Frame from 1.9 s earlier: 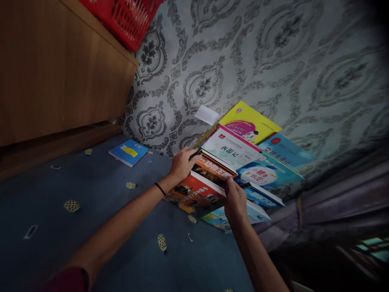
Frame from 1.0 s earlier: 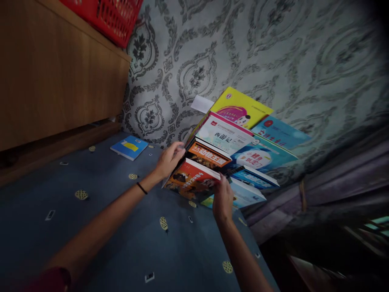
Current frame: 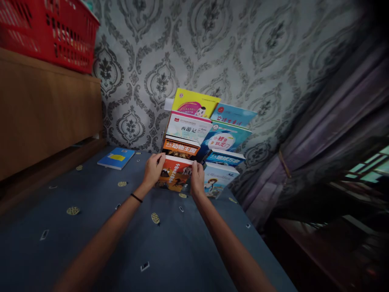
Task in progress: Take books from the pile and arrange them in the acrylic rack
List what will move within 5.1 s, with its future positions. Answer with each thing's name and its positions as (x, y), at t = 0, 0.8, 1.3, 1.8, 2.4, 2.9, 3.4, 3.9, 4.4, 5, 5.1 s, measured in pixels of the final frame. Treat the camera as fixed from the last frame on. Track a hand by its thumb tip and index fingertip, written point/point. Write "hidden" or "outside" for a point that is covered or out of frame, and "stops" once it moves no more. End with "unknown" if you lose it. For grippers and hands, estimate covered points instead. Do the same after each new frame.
left hand: (163, 155)/(167, 154) (148, 170)/(150, 168) (132, 189)/(134, 191) (132, 189)/(134, 193) (134, 191)/(134, 195) (139, 193)/(140, 195) (140, 195)/(139, 197) (149, 203)/(150, 207) (149, 207)/(151, 212) (151, 205)/(152, 210) (151, 204)/(151, 209)
right hand: (196, 160)/(191, 163) (190, 203)/(185, 199) (183, 217)/(179, 221) (183, 219)/(180, 219) (181, 216)/(179, 220) (181, 216)/(179, 219) (182, 218)/(178, 217) (215, 154)/(218, 148) (207, 150)/(212, 143) (217, 153)/(215, 154) (219, 153)/(216, 155)

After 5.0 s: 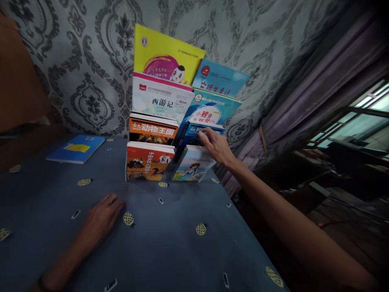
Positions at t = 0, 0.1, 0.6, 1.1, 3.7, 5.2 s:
blue book with yellow heart on cover: (77, 149) (77, 149) (77, 149) (77, 149) (72, 170) (163, 221)
left hand: (121, 204)/(125, 208) (122, 204)/(124, 207) (122, 203)/(123, 206) (121, 202)/(123, 204) (94, 182)/(97, 186) (126, 217)/(134, 207)
right hand: (198, 133)/(197, 135) (200, 134)/(198, 135) (208, 142)/(203, 142) (205, 148)/(199, 151) (157, 210)/(153, 208) (145, 237)/(140, 217)

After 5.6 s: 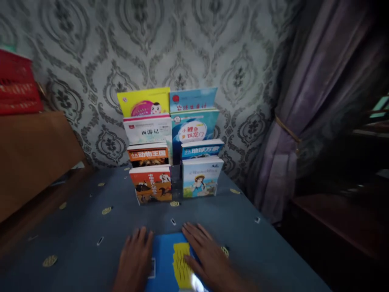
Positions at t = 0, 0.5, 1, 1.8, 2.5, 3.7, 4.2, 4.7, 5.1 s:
blue book with yellow heart on cover: (173, 264) (171, 243) (169, 239) (171, 267) (172, 267) (167, 268) (168, 265) (163, 272) outside
left hand: (144, 243)/(152, 232) (147, 237)/(157, 229) (172, 200)/(181, 193) (153, 240)/(158, 227) (148, 242)/(155, 234) (138, 280)/(146, 264) (180, 281)/(180, 244) outside outside
right hand: (184, 254)/(178, 227) (183, 250)/(176, 227) (184, 248)/(176, 227) (171, 261)/(164, 237) (185, 261)/(179, 235) (137, 256)/(138, 231) (170, 223)/(161, 216) (169, 238)/(165, 222) outside

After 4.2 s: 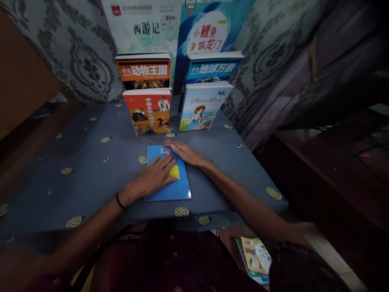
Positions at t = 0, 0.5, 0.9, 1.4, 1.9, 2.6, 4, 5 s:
blue book with yellow heart on cover: (167, 173) (164, 176) (161, 197) (162, 180) (164, 166) (165, 168) (157, 179) (161, 176)
left hand: (177, 179)/(177, 161) (173, 210)/(178, 185) (150, 226)/(152, 193) (137, 176)/(134, 175) (148, 165)/(149, 150) (147, 161)/(145, 149) (154, 206)/(162, 192) (139, 170)/(132, 159)
right hand: (170, 147)/(161, 145) (168, 158)/(165, 149) (188, 215)/(185, 183) (195, 172)/(193, 167) (158, 167)/(153, 152) (176, 160)/(175, 147) (157, 170)/(158, 171) (162, 159)/(158, 148)

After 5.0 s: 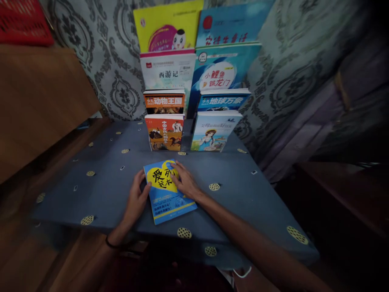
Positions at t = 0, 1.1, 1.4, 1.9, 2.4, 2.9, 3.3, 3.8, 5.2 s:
blue book with yellow heart on cover: (168, 191) (179, 177) (178, 178) (177, 177) (182, 185) (187, 190) (178, 160) (183, 168) (184, 154)
left hand: (149, 181)/(144, 170) (175, 178)/(169, 172) (173, 185)/(170, 178) (164, 184)/(170, 179) (163, 191)/(170, 184) (164, 193)/(169, 190) (168, 165)/(174, 163) (173, 169)/(179, 169) (177, 157)/(185, 155)
right hand: (171, 174)/(169, 164) (198, 160)/(190, 152) (196, 179)/(185, 165) (202, 163)/(189, 162) unknown

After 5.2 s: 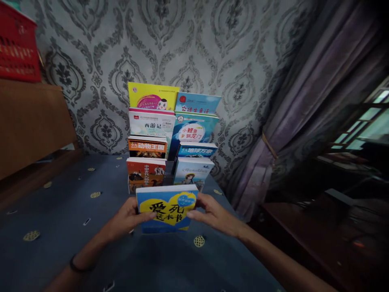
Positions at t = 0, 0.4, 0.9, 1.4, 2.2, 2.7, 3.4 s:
blue book with yellow heart on cover: (167, 209) (169, 220) (201, 156) (203, 135) (199, 147) (198, 149) (197, 153)
left hand: (159, 214)/(166, 207) (161, 223)/(160, 214) (187, 156)/(186, 148) (191, 134)/(189, 131) (182, 146)/(184, 141) (181, 148)/(182, 148) (181, 145)/(183, 148)
right hand: (186, 212)/(174, 199) (187, 217)/(184, 214) (219, 155)/(216, 154) (217, 133)/(215, 131) (208, 150)/(211, 150) (206, 153)/(208, 153) (204, 156)/(208, 159)

